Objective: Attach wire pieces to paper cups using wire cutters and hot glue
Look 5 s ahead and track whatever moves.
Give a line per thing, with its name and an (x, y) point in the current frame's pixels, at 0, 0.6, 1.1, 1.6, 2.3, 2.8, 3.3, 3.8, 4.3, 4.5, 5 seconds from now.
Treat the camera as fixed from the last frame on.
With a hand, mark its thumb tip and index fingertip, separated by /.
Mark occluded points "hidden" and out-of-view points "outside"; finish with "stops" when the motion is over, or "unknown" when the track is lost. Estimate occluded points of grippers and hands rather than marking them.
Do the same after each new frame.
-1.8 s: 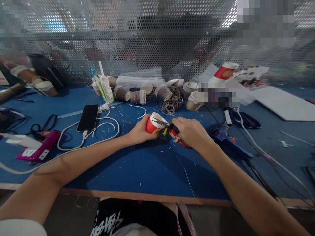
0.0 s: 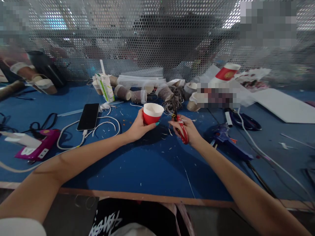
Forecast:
trimmed red and white paper cup: (153, 114) (154, 116) (155, 117) (156, 119) (158, 122) (156, 119) (157, 121) (157, 120) (160, 125) stops
scissors with red and yellow handles: (179, 124) (172, 124) (172, 123) (173, 123) (174, 125) (176, 122) stops
left hand: (157, 124)/(150, 108) (157, 126)/(150, 109) (157, 127)/(150, 110) (158, 129)/(153, 112) (159, 134)/(155, 115) (159, 131)/(152, 112) (160, 132)/(154, 113) (160, 133)/(154, 113) (159, 139)/(159, 118) (160, 136)/(158, 115) (160, 137)/(159, 115)
right hand: (166, 120)/(173, 122) (170, 127)/(171, 126) (174, 125)/(173, 123) (176, 124)/(173, 123) stops

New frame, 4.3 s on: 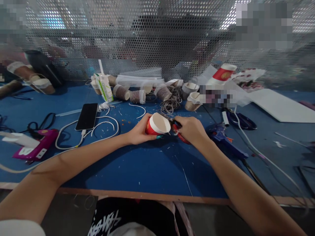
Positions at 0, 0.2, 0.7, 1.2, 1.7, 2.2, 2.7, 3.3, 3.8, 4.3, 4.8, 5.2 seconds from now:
left hand: (158, 138)/(157, 118) (158, 135)/(156, 115) (158, 136)/(158, 115) (157, 139)/(159, 116) (160, 143)/(160, 118) (158, 142)/(160, 120) (158, 143)/(162, 121) (157, 145)/(160, 123) (158, 138)/(159, 117) stops

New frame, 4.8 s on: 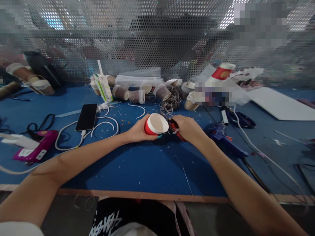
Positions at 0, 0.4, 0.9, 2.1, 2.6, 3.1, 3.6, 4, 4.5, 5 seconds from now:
left hand: (159, 138)/(157, 119) (158, 137)/(157, 118) (158, 137)/(157, 119) (158, 141)/(160, 121) (157, 143)/(161, 122) (159, 144)/(159, 121) (158, 135)/(157, 117) (159, 137)/(154, 115) (159, 137)/(158, 118) (158, 140)/(161, 119)

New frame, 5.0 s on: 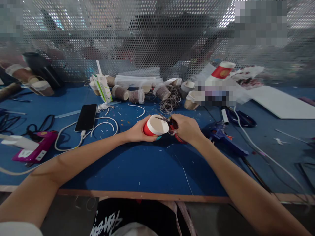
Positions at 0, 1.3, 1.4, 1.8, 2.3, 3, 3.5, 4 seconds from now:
trimmed red and white paper cup: (156, 126) (156, 130) (156, 131) (156, 133) (157, 127) (156, 129) (157, 129) (154, 123)
left hand: (158, 139)/(160, 119) (157, 144)/(162, 123) (156, 145)/(163, 123) (155, 147)/(162, 127) (156, 140)/(159, 122) (155, 141)/(161, 123) (155, 143)/(160, 124) (157, 137)/(156, 114)

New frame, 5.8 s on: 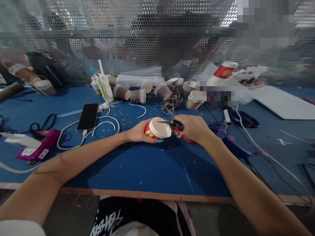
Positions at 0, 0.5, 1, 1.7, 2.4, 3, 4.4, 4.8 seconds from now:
trimmed red and white paper cup: (158, 128) (157, 128) (158, 131) (158, 134) (157, 125) (158, 128) (158, 131) (154, 122)
left hand: (160, 143)/(164, 122) (159, 143)/(164, 122) (158, 145)/(164, 124) (157, 148)/(164, 130) (158, 137)/(160, 120) (160, 142)/(161, 121) (159, 145)/(161, 126) (156, 136)/(155, 115)
right hand: (175, 127)/(175, 126) (171, 128)/(174, 128) (174, 127)/(173, 127) (175, 127)/(172, 128) (179, 123)/(175, 120) (175, 126)/(173, 127) (177, 127)/(174, 129) (176, 120)/(180, 126)

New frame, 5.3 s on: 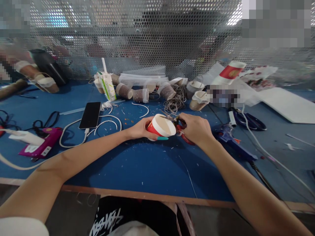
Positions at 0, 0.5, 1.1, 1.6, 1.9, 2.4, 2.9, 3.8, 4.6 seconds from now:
trimmed red and white paper cup: (161, 127) (161, 128) (161, 129) (161, 132) (159, 128) (152, 120) (151, 112) (160, 113) (149, 115)
scissors with red and yellow handles: (178, 125) (177, 126) (177, 127) (176, 128) (178, 125) (187, 122) (184, 121) (180, 118) (185, 117)
left hand: (161, 140)/(166, 121) (161, 140)/(166, 125) (161, 141)/(167, 127) (159, 144)/(166, 130) (158, 138)/(164, 125) (153, 123)/(159, 117) (157, 120)/(151, 103) (161, 123)/(157, 105) (151, 120)/(156, 96)
right hand: (181, 125)/(178, 123) (182, 128)/(178, 128) (182, 128)/(177, 128) (181, 128)/(177, 130) (175, 123)/(177, 127) (178, 110)/(183, 122) (176, 116)/(183, 123) (179, 120)/(182, 116) (183, 117)/(188, 115)

